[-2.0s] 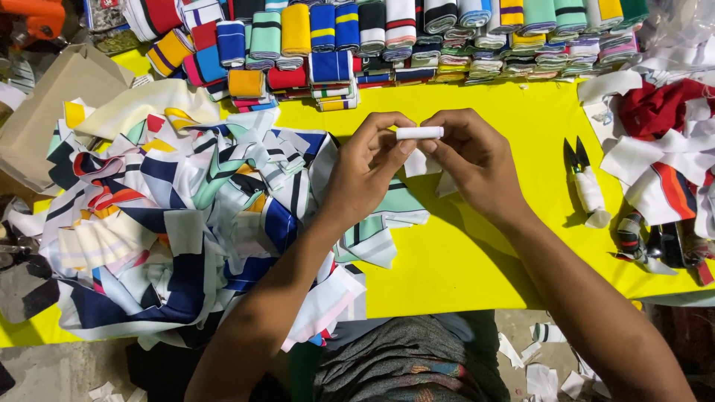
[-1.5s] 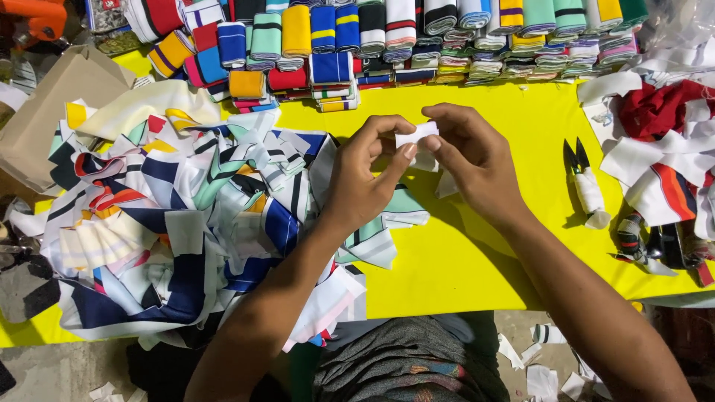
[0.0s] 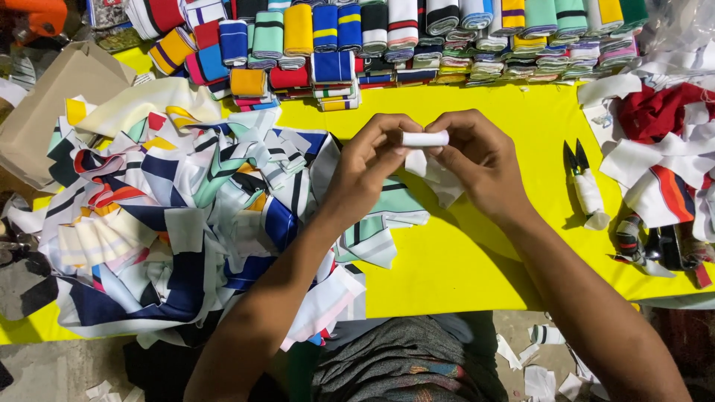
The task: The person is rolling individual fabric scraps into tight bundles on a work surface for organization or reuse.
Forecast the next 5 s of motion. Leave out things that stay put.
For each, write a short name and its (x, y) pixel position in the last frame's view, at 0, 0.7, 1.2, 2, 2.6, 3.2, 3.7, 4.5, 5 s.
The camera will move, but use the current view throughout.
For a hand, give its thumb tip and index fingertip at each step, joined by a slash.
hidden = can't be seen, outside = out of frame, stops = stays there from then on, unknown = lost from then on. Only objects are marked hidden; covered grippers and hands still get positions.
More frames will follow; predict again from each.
left hand: (402, 146)/(414, 132) (414, 151)/(412, 132) (410, 146)/(411, 130) (410, 146)/(409, 126) (414, 148)/(399, 127) (403, 140)/(403, 129) (399, 140)/(394, 119) (408, 148)/(407, 128) (403, 144)/(404, 130)
right hand: (437, 148)/(433, 129) (432, 144)/(427, 127) (432, 147)/(427, 126) (423, 147)/(415, 121) (431, 145)/(420, 124) (437, 137)/(430, 116) (437, 147)/(421, 131) (430, 147)/(420, 128) (426, 148)/(416, 127)

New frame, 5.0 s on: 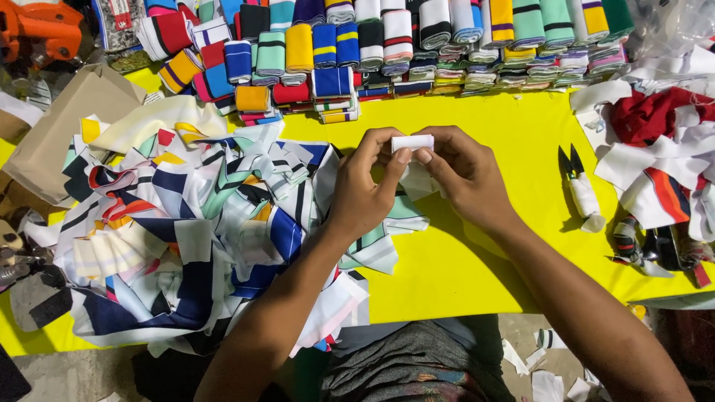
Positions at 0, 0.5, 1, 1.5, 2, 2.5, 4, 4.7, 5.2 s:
white fabric strip: (412, 145) (418, 147) (416, 149) (413, 146) (415, 147) (419, 149) (454, 121) (422, 147) (407, 144)
left hand: (403, 154)/(404, 140) (408, 158)/(410, 145) (399, 155)/(405, 134) (413, 159)/(404, 128) (411, 157)/(406, 136) (414, 158)/(412, 146) (424, 182)/(417, 171) (411, 161)/(410, 141) (400, 151)/(402, 139)
right hand: (425, 156)/(416, 136) (428, 157)/(422, 140) (428, 156)/(418, 135) (432, 150)/(419, 133) (428, 153)/(422, 137) (430, 153)/(422, 141) (467, 119)/(475, 94) (431, 156)/(428, 135) (428, 156)/(417, 132)

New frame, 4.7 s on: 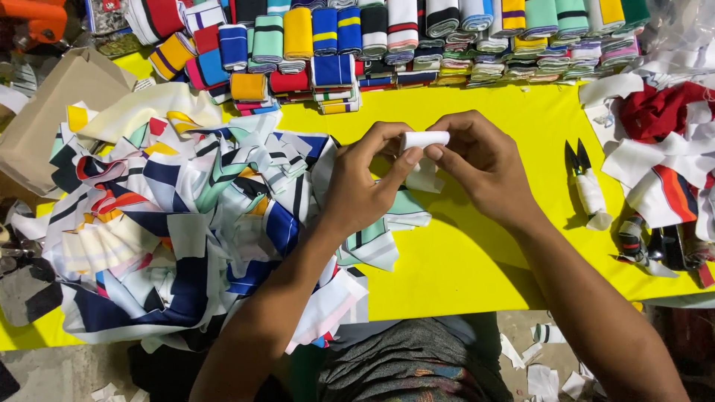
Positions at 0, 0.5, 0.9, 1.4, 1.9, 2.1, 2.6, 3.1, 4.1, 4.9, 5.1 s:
white fabric strip: (425, 142) (409, 139) (408, 151) (416, 140) (418, 146) (417, 146) (419, 144) (414, 144) (419, 142) (421, 143) (416, 139)
left hand: (414, 156)/(413, 135) (402, 146)/(404, 133) (427, 165)/(411, 125) (408, 154)/(408, 138) (410, 160)/(409, 138) (409, 161)/(409, 138) (403, 154)/(410, 130) (412, 156)/(407, 123) (408, 155)/(411, 136) (407, 157)/(406, 121) (405, 153)/(399, 116)
right hand: (433, 152)/(431, 129) (430, 151)/(419, 126) (424, 159)/(418, 143) (431, 149)/(427, 131) (430, 152)/(427, 134) (428, 151)/(425, 136) (433, 151)/(429, 129) stops

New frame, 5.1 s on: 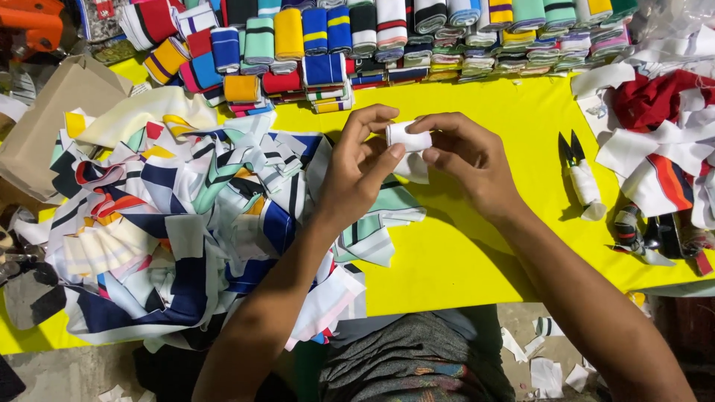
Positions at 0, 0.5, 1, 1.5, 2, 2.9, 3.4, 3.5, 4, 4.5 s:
white fabric strip: (409, 137) (400, 150) (410, 137) (410, 146) (411, 138) (414, 142) (429, 49) (423, 43) (399, 19) (404, 17)
left hand: (398, 151)/(392, 115) (422, 176)/(404, 108) (402, 152)/(400, 131) (398, 148)/(397, 124) (404, 152)/(400, 129) (414, 156)/(408, 143) (427, 163)/(429, 161) (434, 166)/(437, 166) (392, 70)/(390, 40) (396, 59)/(399, 20)
right hand: (425, 150)/(417, 127) (411, 155)/(408, 134) (419, 150)/(418, 124) (428, 149)/(419, 130) (422, 150)/(419, 126) (423, 145)/(435, 124) (449, 19)/(481, 33) unknown

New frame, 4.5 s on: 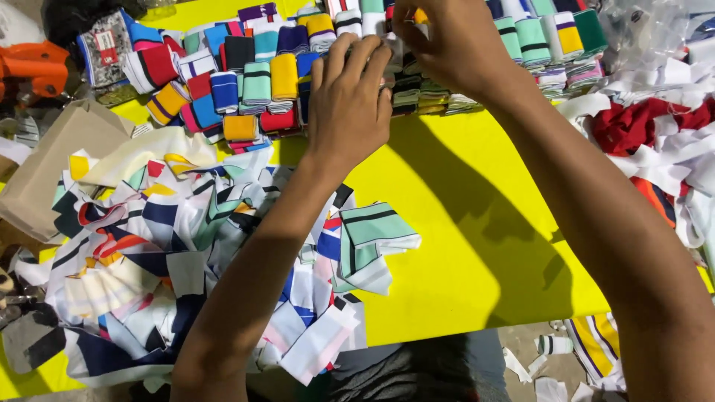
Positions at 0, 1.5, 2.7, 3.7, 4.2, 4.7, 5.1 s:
pale fabric strip with black striped end: hidden hidden (315, 269) (372, 229) (502, 165) (435, 178) (429, 187)
mint green scrap with black stripes: (372, 229) (403, 178) (394, 181) (394, 181) (394, 181) hidden hidden
royal blue and white fabric scrap: hidden hidden (310, 229) (325, 215) (314, 227) stops
left hand: (388, 88)/(389, 53) (376, 171)/(371, 141) (302, 235)/(310, 219) (346, 236)/(341, 230) (440, 249)/(433, 242) (421, 169)/(413, 160) (410, 165)/(407, 140)
right hand: (408, 22)/(401, 24) (355, 270)/(353, 238) (337, 319)/(322, 284) (395, 215)/(391, 206) (554, 136)/(566, 134) (458, 179)/(481, 167) (436, 167)/(430, 149)

